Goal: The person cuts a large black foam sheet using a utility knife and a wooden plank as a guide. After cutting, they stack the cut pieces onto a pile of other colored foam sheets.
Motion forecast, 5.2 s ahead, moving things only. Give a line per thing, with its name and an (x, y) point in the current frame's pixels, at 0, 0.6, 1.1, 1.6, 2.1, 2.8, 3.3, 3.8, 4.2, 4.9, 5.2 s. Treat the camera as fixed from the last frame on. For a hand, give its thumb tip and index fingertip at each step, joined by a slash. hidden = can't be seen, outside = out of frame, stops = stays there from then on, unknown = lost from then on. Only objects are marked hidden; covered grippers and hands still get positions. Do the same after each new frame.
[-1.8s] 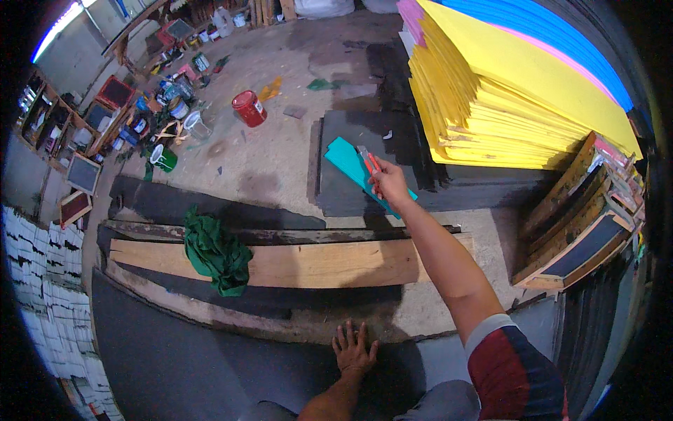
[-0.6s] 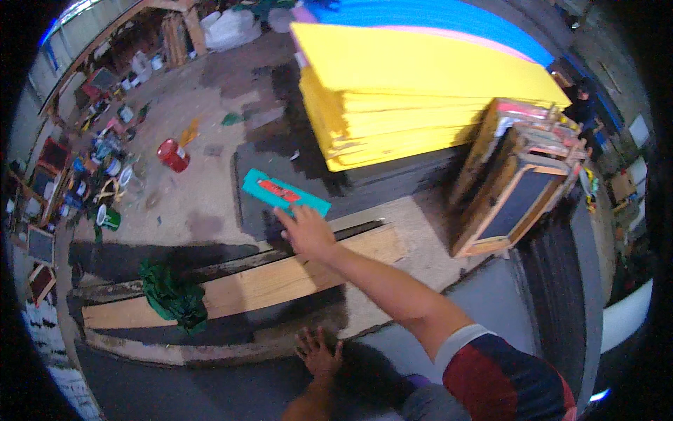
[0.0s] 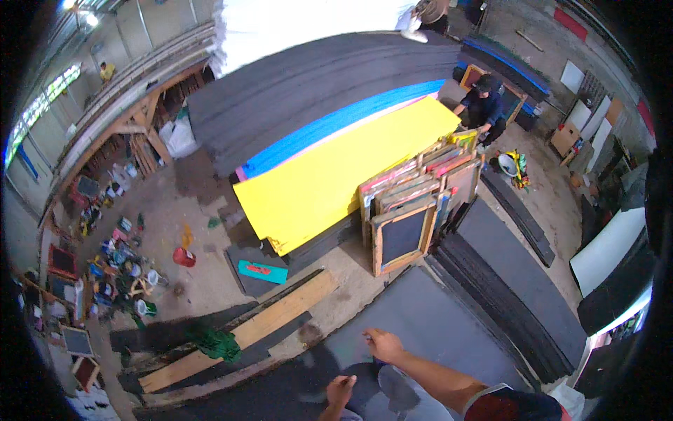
small white table fan with cord: (426, 17) (426, 17) (426, 17) (426, 17) (426, 17) (422, 13) (421, 19) outside outside stops
left hand: (356, 375)/(349, 378) (426, 319)/(411, 317) (416, 269)/(404, 270) (417, 176)/(407, 174) (377, 83)/(370, 62) (369, 78)/(369, 60) (372, 79)/(372, 61) stops
right hand: (365, 339)/(367, 335) (435, 294)/(431, 283) (422, 241)/(419, 232) (421, 158)/(419, 154) (413, 80)/(413, 76) (397, 38)/(409, 37) (402, 36)/(412, 36) outside outside stops

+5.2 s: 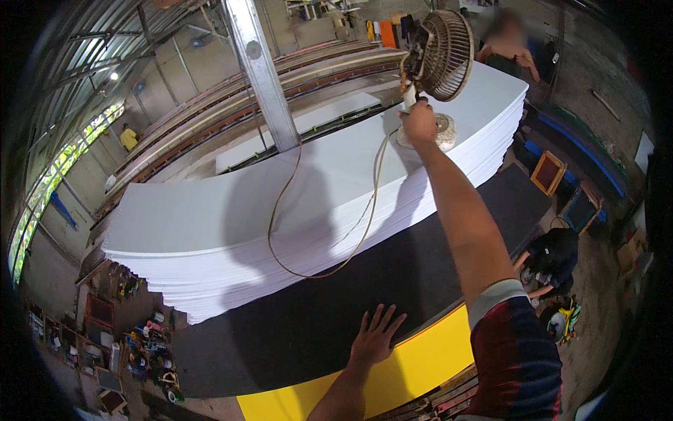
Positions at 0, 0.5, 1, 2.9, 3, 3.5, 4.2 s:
left hand: (392, 342)/(404, 314) (395, 343)/(405, 313) (395, 343)/(402, 313) outside outside outside outside
right hand: (401, 113)/(420, 104) (326, 236)/(333, 223) (328, 174)/(323, 164) outside outside outside outside

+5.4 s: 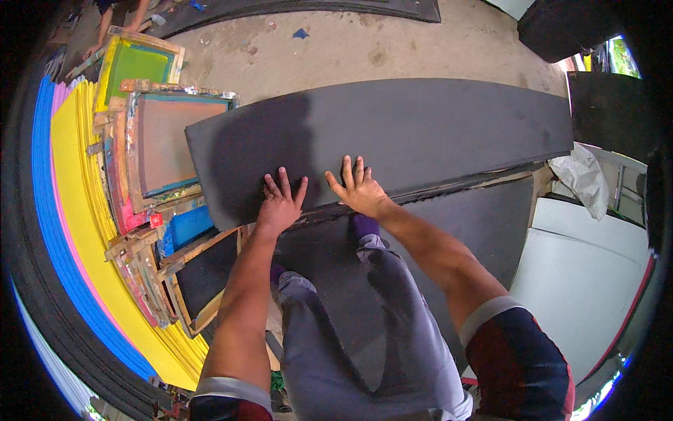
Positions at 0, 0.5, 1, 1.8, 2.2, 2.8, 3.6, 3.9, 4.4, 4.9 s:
bundle of long black foam sheets: (379, 137) (396, 141) (452, 149) (472, 138) (471, 143) (465, 167) (199, 386) (140, 420) hidden hidden
left hand: (297, 205)/(302, 177) (307, 198)/(315, 174) (269, 229)/(277, 189) (294, 207)/(287, 180) (349, 180)/(337, 159) (377, 231)/(362, 202) outside unknown
right hand: (340, 198)/(328, 171) (352, 197)/(337, 178) (434, 184)/(427, 165) (453, 163)/(450, 158) (467, 169)/(456, 149) (522, 189)/(517, 171) (514, 245)/(502, 204) unknown

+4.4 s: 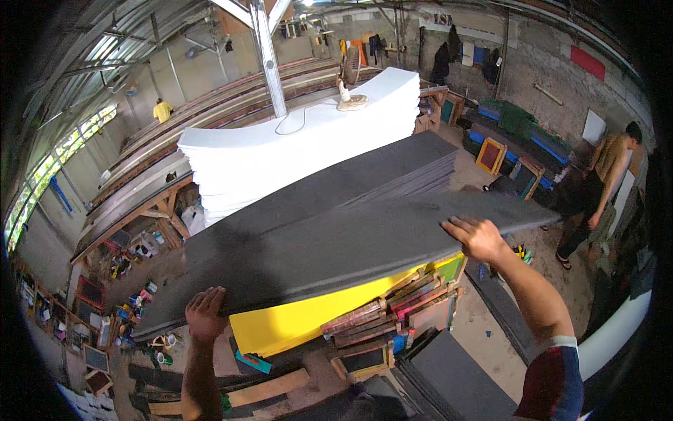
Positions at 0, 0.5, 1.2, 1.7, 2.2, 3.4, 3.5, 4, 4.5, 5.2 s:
bundle of long black foam sheets: (342, 244) (313, 186) (329, 201) (304, 212) (315, 206) (342, 185) stops
left hand: (224, 308)/(222, 291) (224, 256)/(223, 242) (272, 255)/(271, 231) (291, 244)/(282, 224) (307, 236)/(294, 218) (294, 242)/(286, 218) (297, 240)/(288, 217) (292, 240)/(283, 219) (292, 241)/(283, 220) (381, 319)/(384, 300)
right hand: (463, 244)/(447, 223) (389, 173)/(376, 161) (393, 188)/(382, 173) (390, 193)/(372, 182) (365, 206)/(360, 186) (331, 214)/(332, 197) (332, 215)/(333, 197) (331, 218)/(328, 199) (331, 216)/(329, 199) (385, 309)/(396, 290)

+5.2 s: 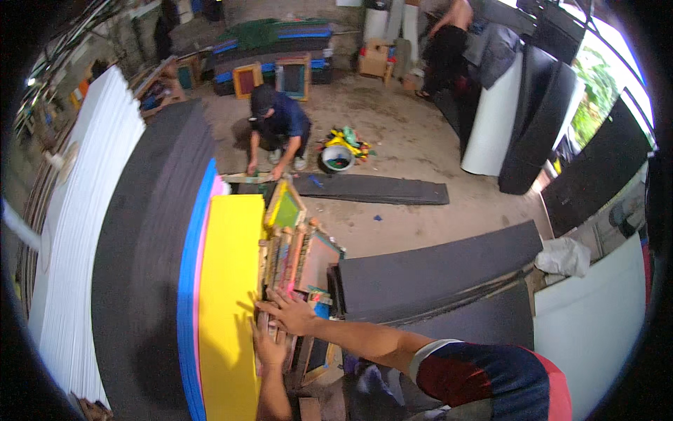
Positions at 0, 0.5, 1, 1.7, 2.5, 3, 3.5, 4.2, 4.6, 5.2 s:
bundle of long black foam sheets: (442, 268) (442, 268) (442, 268) (442, 268) (463, 272) (464, 274) (462, 274) (456, 261) (422, 294) (257, 401)
left hand: (281, 332)/(261, 316) (397, 325)/(388, 306) (413, 312)/(411, 291) (415, 309)/(415, 286) (417, 287)/(415, 276) (420, 284)/(418, 274) (422, 285)/(421, 277) (422, 301)/(422, 284) (374, 387)/(368, 366) outside
right hand: (270, 326)/(258, 301) (396, 315)/(396, 294) (448, 290)/(443, 280) (448, 290)/(440, 282) (480, 275)/(475, 269) (481, 274)/(475, 270) (506, 278)/(497, 268) (515, 254)/(503, 244) (492, 236)/(475, 229) (354, 261)/(315, 275)

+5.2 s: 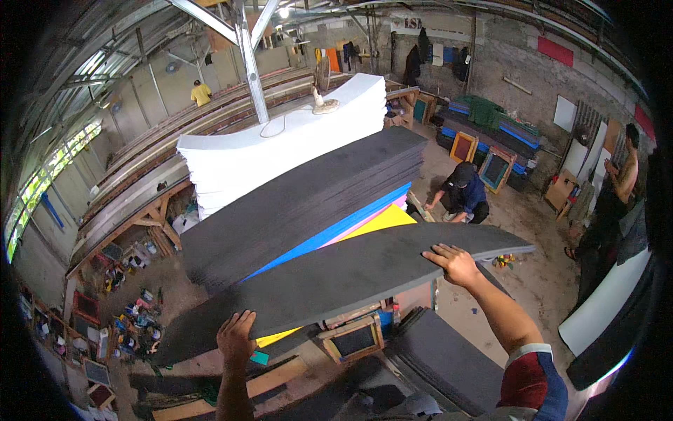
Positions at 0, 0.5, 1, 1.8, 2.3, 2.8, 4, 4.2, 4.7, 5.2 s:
bundle of long black foam sheets: (342, 275) (300, 211) (305, 186) (311, 195) (304, 199) (304, 185) stops
left hand: (250, 335)/(252, 314) (218, 282)/(214, 268) (238, 238)/(239, 226) (250, 244)/(250, 224) (263, 239)/(258, 219) (278, 228)/(265, 211) (352, 302)/(346, 287) (391, 355)/(391, 342) (414, 383)/(420, 370) (425, 382)/(434, 370)
right hand: (444, 266)/(425, 253) (379, 193)/(359, 183) (359, 171)/(346, 163) (356, 179)/(341, 172) (361, 181)/(345, 168) (308, 211)/(303, 193) (369, 301)/(372, 281) (391, 355)/(400, 338) (436, 394)/(450, 382) (451, 388)/(453, 379)

